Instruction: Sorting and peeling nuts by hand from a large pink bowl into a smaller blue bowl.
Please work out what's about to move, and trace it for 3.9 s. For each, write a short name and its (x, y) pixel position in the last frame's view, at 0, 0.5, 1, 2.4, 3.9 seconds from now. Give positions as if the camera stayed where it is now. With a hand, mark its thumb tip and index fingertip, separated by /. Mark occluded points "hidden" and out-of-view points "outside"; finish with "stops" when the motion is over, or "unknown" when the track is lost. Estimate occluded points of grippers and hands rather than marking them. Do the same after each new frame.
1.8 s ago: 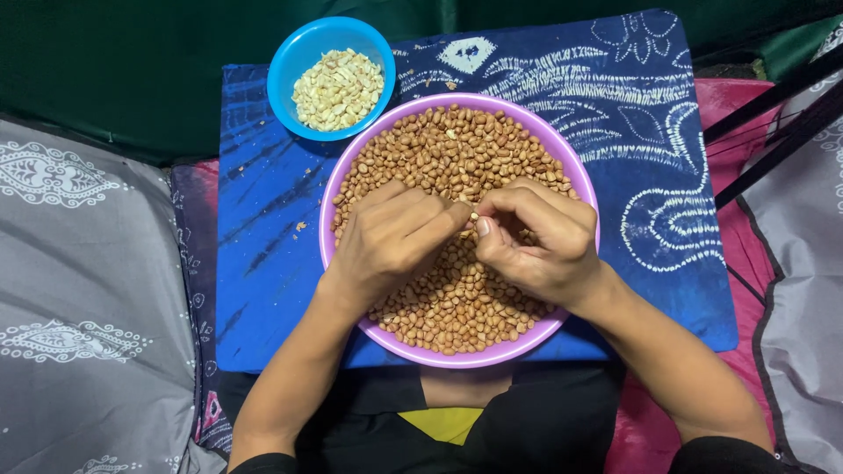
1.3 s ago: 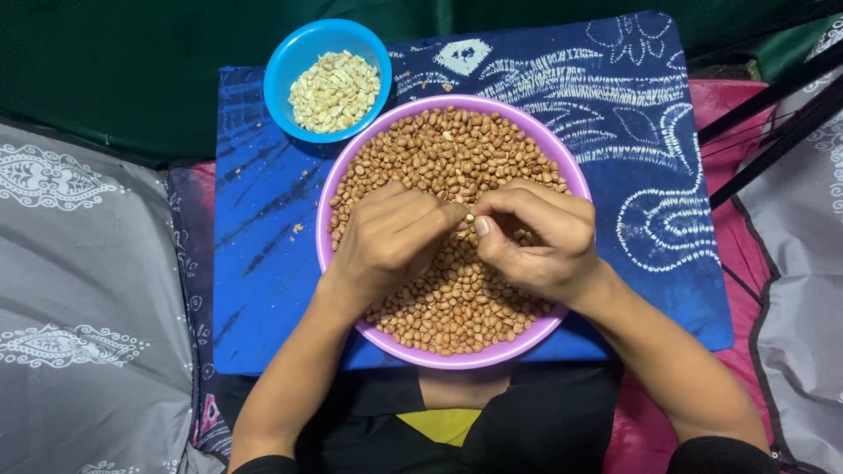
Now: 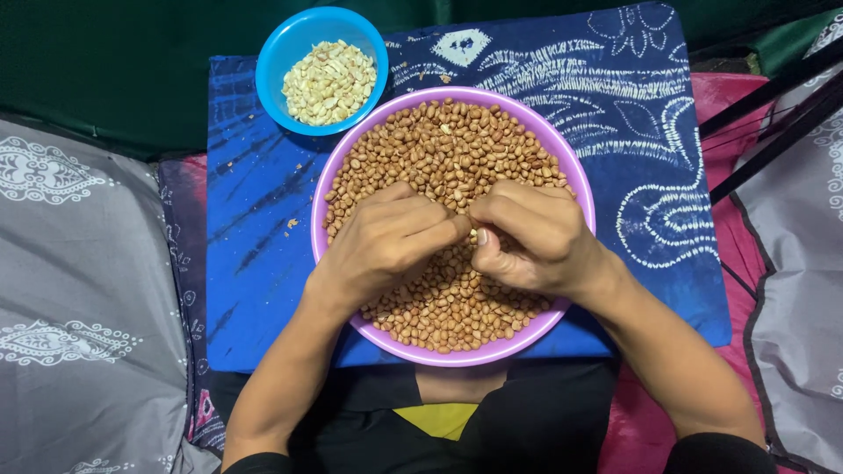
partly peeled peanut: (473, 232) (466, 218) (467, 216) (466, 228) (458, 209)
left hand: (461, 224)/(468, 229) (456, 211)/(470, 197) (460, 218)/(468, 207) (455, 214)/(464, 217) (453, 217)/(456, 203)
right hand: (482, 223)/(460, 219) (474, 219)/(475, 218) (478, 215)/(475, 216) (473, 216)/(467, 214) (497, 199)/(506, 230)

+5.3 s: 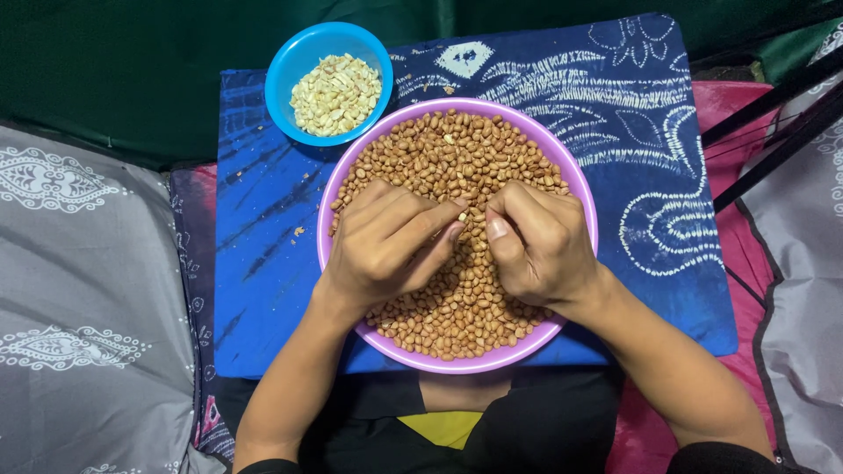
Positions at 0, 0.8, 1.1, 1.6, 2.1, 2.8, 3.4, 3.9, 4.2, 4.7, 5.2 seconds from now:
partly peeled peanut: (462, 216) (465, 219) (467, 219) (470, 221) (474, 222) (471, 226) (474, 210) (474, 215) (480, 222) stops
left hand: (456, 223)/(462, 210) (454, 222)/(462, 213) (454, 220)/(462, 214) (465, 226)/(472, 220) (465, 230)/(477, 220) (459, 232)/(476, 221) (462, 219)/(476, 200) (465, 223)/(480, 208) (467, 230)/(484, 214) (476, 235)/(477, 204) (468, 229)/(483, 221)
right hand: (496, 219)/(491, 230) (479, 226)/(470, 216) (481, 219)/(470, 219) (479, 218)/(469, 220) (488, 214)/(478, 216) (483, 224)/(474, 223) (486, 206)/(479, 203) (482, 211)/(477, 212) (489, 216)/(478, 219) (493, 216)/(486, 228) (498, 215)/(487, 229)

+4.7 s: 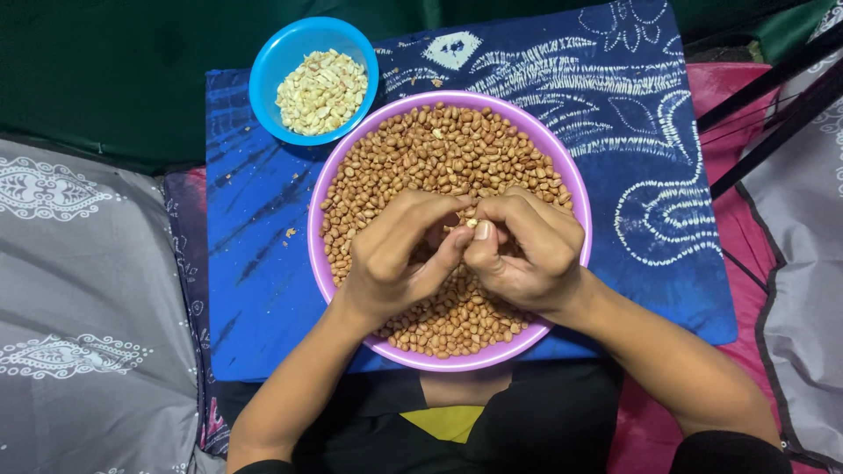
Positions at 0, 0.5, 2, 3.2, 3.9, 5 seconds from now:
partly peeled peanut: (472, 222) (473, 222) (459, 230) (451, 220) (454, 218) (461, 228)
left hand: (467, 230)/(466, 199) (457, 225)/(472, 216) (447, 234)/(450, 244) (446, 227)/(450, 215) (439, 221)/(445, 204) (444, 234)/(453, 227)
right hand: (483, 211)/(476, 224) (488, 210)/(478, 225) (467, 220)/(460, 219) (498, 201)/(499, 225) (471, 218)/(454, 211) (473, 233)/(452, 224)

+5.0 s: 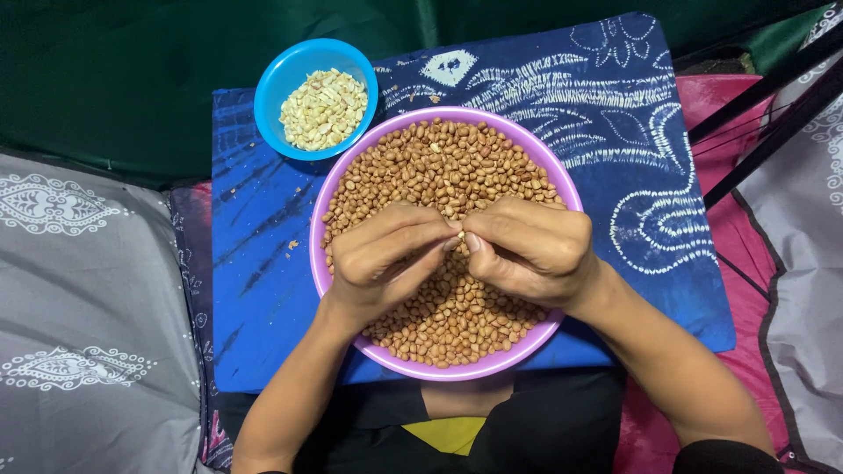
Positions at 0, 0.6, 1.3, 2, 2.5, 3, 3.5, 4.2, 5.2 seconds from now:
left hand: (445, 240)/(454, 233) (450, 234)/(457, 225) (443, 230)/(449, 215) (444, 235)/(446, 227) (444, 236)/(447, 228) (447, 239)/(449, 235) (453, 244)/(456, 236) (444, 232)/(450, 225) (448, 235)/(452, 232)
right hand: (473, 239)/(453, 230) (474, 223)/(467, 225) (467, 223)/(458, 223) (470, 234)/(460, 229) (473, 233)/(460, 230) (468, 231)/(460, 226) (471, 225)/(472, 233) (477, 220)/(475, 241) (471, 229)/(464, 225)

